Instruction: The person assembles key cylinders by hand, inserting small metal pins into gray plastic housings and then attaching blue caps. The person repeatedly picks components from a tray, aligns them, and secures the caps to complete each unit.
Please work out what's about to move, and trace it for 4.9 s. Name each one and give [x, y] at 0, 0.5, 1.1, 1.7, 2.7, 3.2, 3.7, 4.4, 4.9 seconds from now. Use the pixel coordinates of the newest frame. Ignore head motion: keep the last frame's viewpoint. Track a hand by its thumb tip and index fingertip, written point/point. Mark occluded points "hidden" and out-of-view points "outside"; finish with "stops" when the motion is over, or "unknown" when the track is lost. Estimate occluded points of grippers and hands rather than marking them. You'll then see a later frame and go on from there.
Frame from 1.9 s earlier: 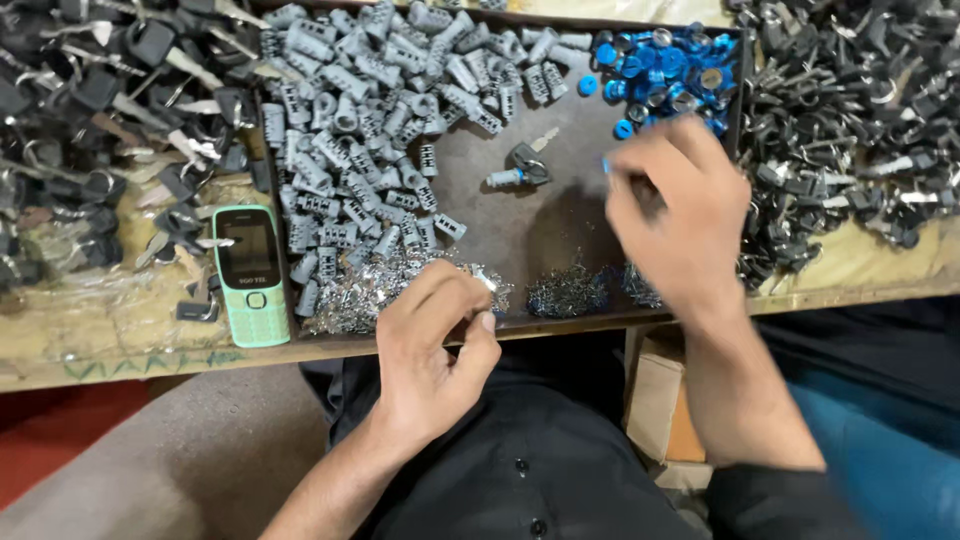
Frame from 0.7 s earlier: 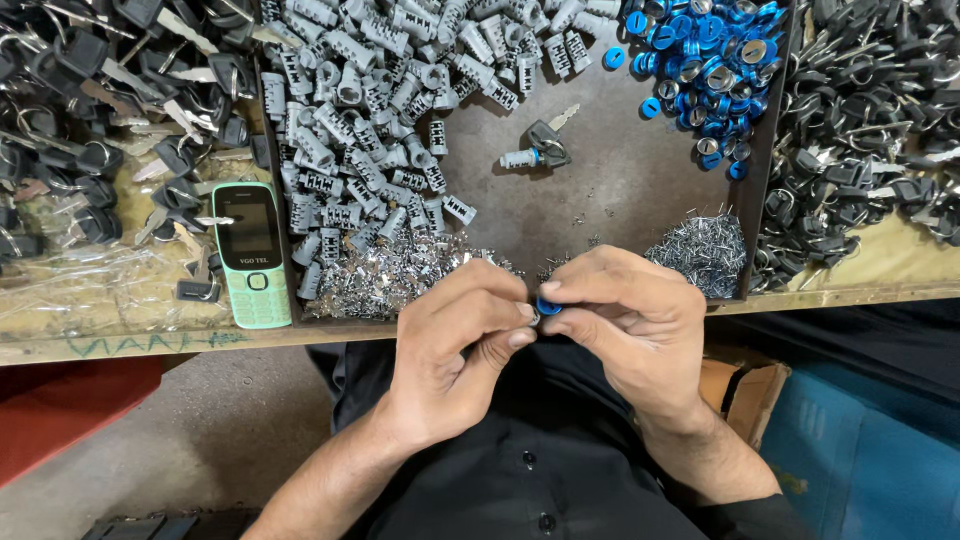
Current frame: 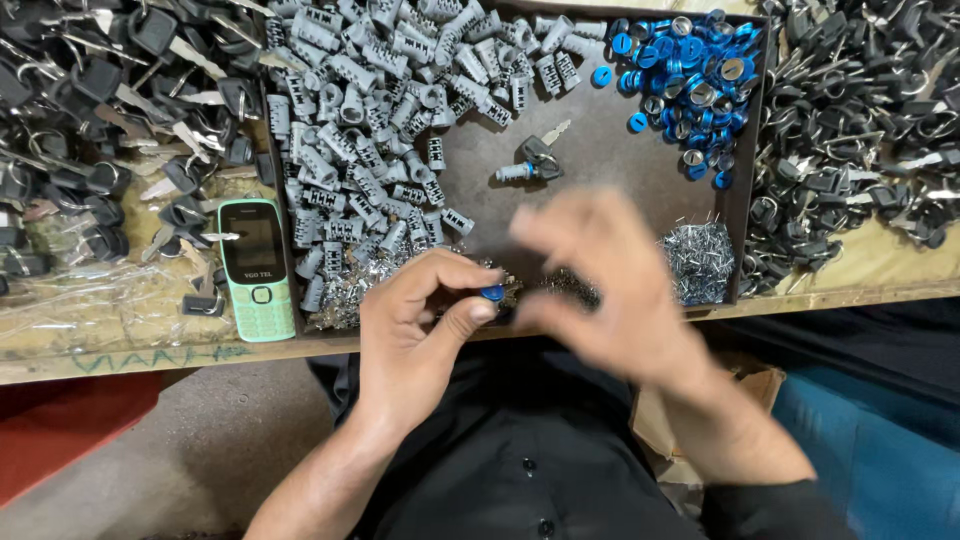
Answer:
black-headed keys on a ring with a gray cylinder: [537, 158] [555, 189] [556, 340] [548, 344] hidden hidden hidden hidden hidden
blue cap: [492, 293] [477, 308] [508, 308] hidden hidden hidden hidden hidden hidden
left hand: [493, 302]/[492, 284] [474, 313]/[482, 296] [510, 308]/[509, 285] [521, 342]/[543, 303] [397, 294]/[400, 287] [467, 293]/[466, 291] [526, 344]/[524, 348] [547, 330]/[545, 331] [504, 306]/[498, 312]
right hand: [524, 312]/[525, 230] [555, 210]/[570, 162] [564, 354]/[570, 312] [559, 345]/[569, 317] [499, 249]/[483, 239] [534, 251]/[535, 241] [534, 350]/[554, 336] [547, 348]/[567, 330] [598, 222]/[607, 209]

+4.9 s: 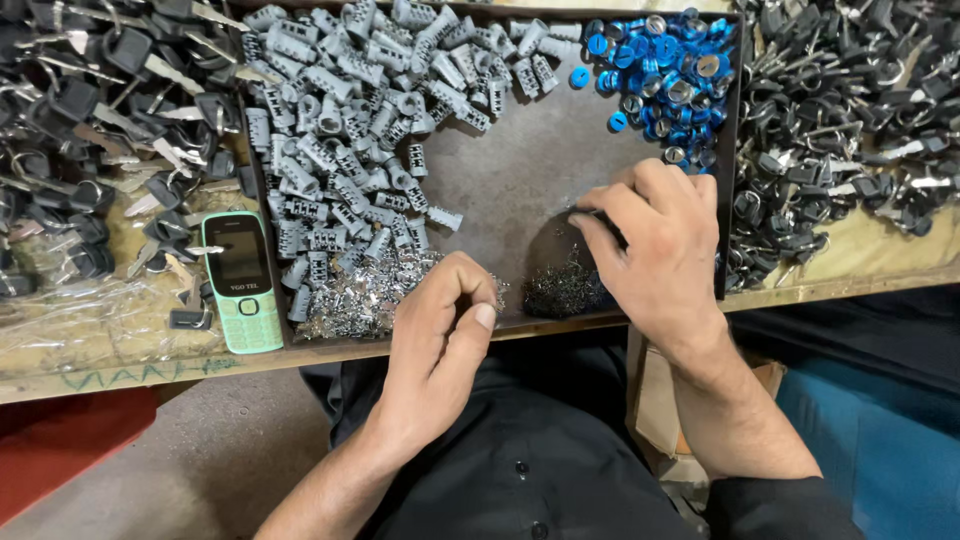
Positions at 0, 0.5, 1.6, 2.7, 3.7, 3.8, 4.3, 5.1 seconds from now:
left hand: [484, 309]/[479, 316] [517, 311]/[501, 316] [540, 325]/[529, 326] [538, 294]/[531, 298] [547, 308]/[544, 315] [541, 308]/[541, 315] [535, 304]/[533, 309] [589, 301]/[581, 308]
right hand: [578, 222]/[586, 209] [577, 303]/[572, 296] [563, 330]/[561, 318] [693, 256]/[696, 243] [557, 322]/[582, 314] [554, 320]/[578, 311] [551, 314]/[570, 307] [595, 315]/[616, 305]

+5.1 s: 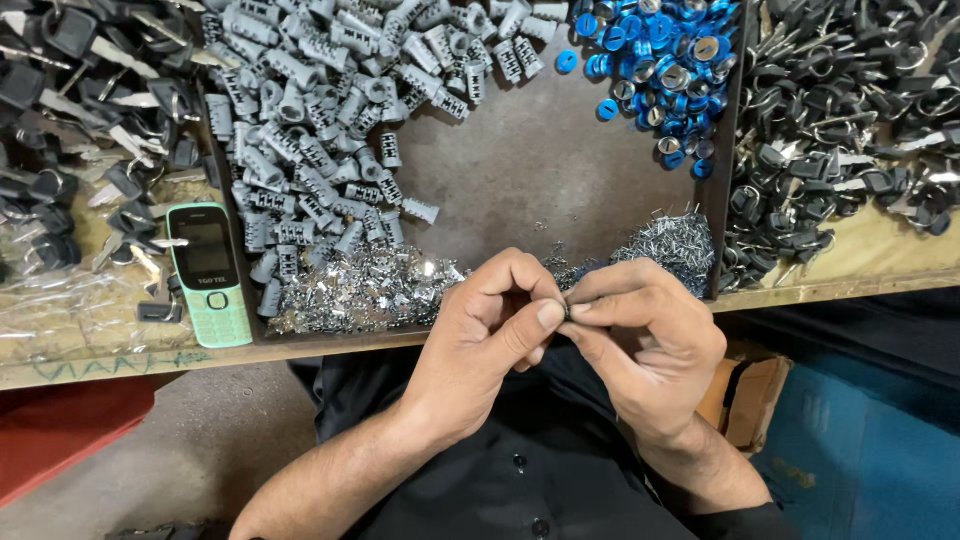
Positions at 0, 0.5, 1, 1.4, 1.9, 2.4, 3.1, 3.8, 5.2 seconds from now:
gray cylinder housing: [420, 210] [420, 210] [420, 210] [420, 210] [420, 210] [501, 266] [534, 305] [530, 308] hidden
left hand: [556, 307]/[549, 314] [540, 291]/[544, 304] [517, 297]/[515, 309] [514, 318]/[509, 327] [410, 296]/[408, 308] [437, 293]/[434, 303] [475, 312]/[474, 319] [485, 316]/[476, 320] [501, 332]/[515, 304]
right hand: [565, 320]/[586, 312] [570, 316]/[580, 303] [638, 267]/[654, 241] [526, 329]/[551, 318] [483, 223]/[495, 199] [476, 286]/[478, 254] [511, 309]/[522, 289] [500, 310]/[525, 294] [503, 282]/[534, 287]

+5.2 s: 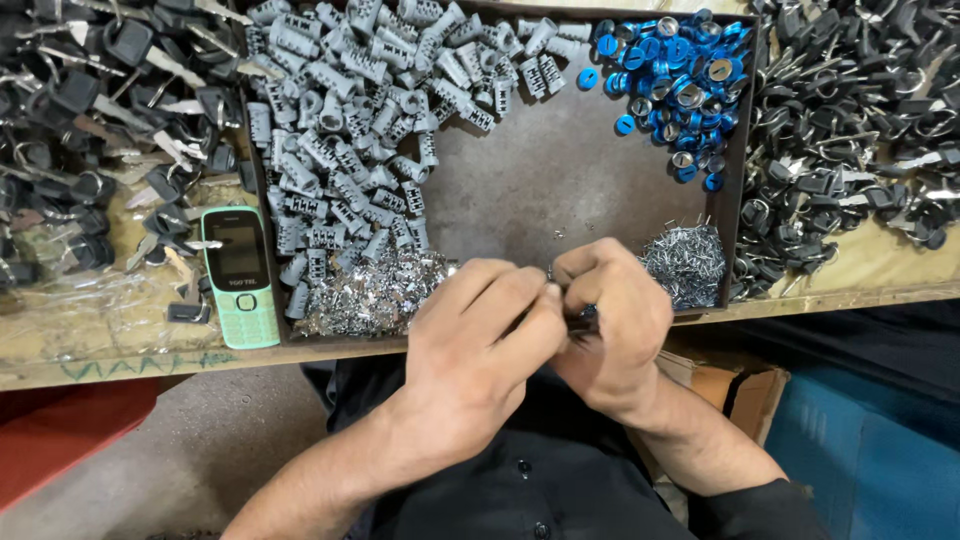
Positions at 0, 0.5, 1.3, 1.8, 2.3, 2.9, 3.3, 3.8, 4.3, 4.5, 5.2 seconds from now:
blue cap: [626, 125] [586, 190] [520, 299] [523, 292] [525, 292] [521, 300] [520, 304] [518, 310] [511, 315] [509, 317] [499, 324]
pair of black-headed keys on a ring: hidden hidden hidden hidden [903, 161] [606, 310] [550, 321] [547, 303] [535, 307] [540, 307] [554, 325]
left hand: [537, 333]/[555, 305] [484, 293]/[479, 283] [528, 312]/[498, 276] [539, 297]/[537, 281] [542, 303]/[538, 282] [537, 310]/[536, 282] [527, 335]/[530, 299] [499, 323]/[508, 291] [499, 321]/[503, 292] [506, 325]/[519, 300] [485, 338]/[489, 321]
right hand: [535, 286]/[568, 291] [620, 115]/[623, 106] [533, 361]/[531, 295] [587, 290]/[575, 260] [900, 189]/[913, 169] [612, 315]/[632, 272] [547, 331]/[569, 302] [537, 332]/[533, 285] [529, 324]/[541, 294] [534, 333]/[526, 261] [525, 314]/[485, 259]

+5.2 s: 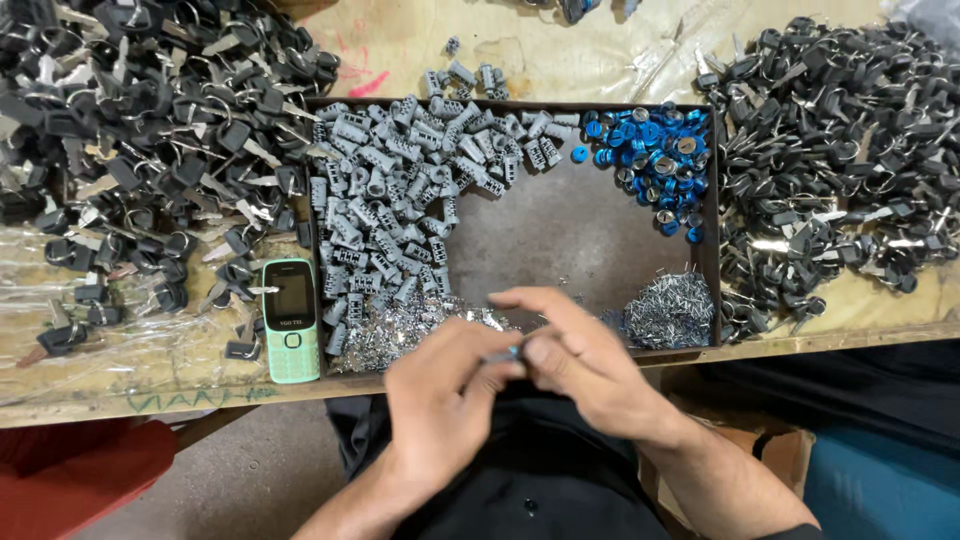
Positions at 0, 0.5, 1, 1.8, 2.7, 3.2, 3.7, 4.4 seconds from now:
gray cylinder housing: hidden hidden [502, 335] hidden [525, 219] stops
blue cap: [513, 353] [533, 357] [516, 341] hidden [536, 210] stops
pair of black-headed keys on a ring: [561, 350] [570, 359] [549, 339] [515, 289] [562, 194] stops
left hand: [502, 356]/[506, 338] [516, 348]/[538, 351] [511, 335]/[517, 326] [506, 361]/[470, 295] [373, 339]/[361, 328] [412, 346]/[397, 310] [420, 322]/[402, 283] [426, 336]/[423, 295]
right hand: [535, 335]/[501, 293] [517, 368]/[539, 325] [558, 343]/[546, 291] [527, 287]/[517, 260] [477, 313]/[463, 304] [479, 316]/[471, 301] [454, 314]/[437, 276] [465, 328]/[449, 296]

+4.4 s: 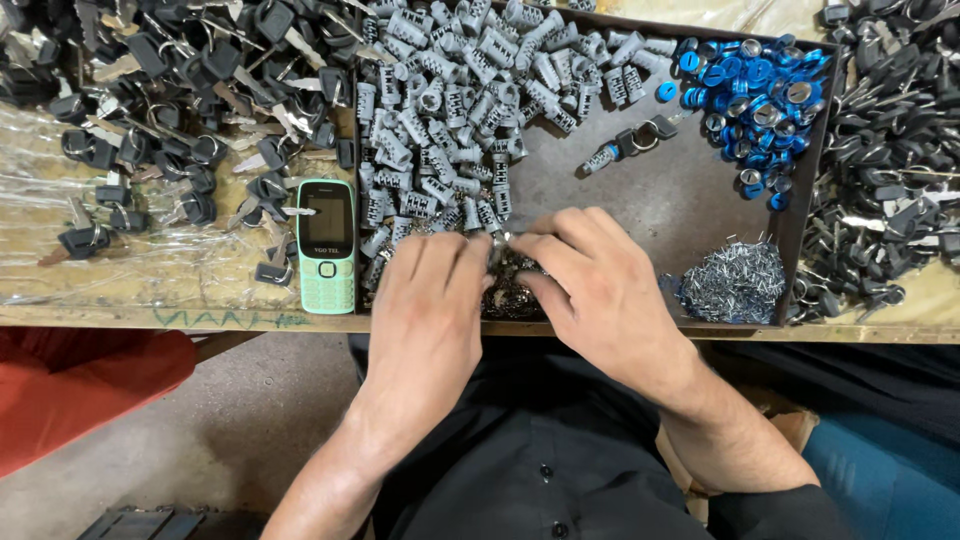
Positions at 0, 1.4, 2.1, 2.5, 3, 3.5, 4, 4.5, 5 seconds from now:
left hand: [482, 283]/[485, 236] [541, 339]/[565, 309] [561, 329]/[564, 313] [556, 324]/[553, 314] [566, 331]/[577, 306] [523, 331]/[541, 313] [572, 337]/[567, 321] [587, 323]/[575, 318] [587, 300]/[577, 301]
right hand: [526, 279]/[514, 241] [595, 254]/[569, 235] [593, 251]/[589, 234] [603, 254]/[598, 237] [598, 255]/[591, 240] [565, 259]/[546, 245] [593, 321]/[608, 318] [612, 309]/[639, 282] [663, 241]/[659, 223]

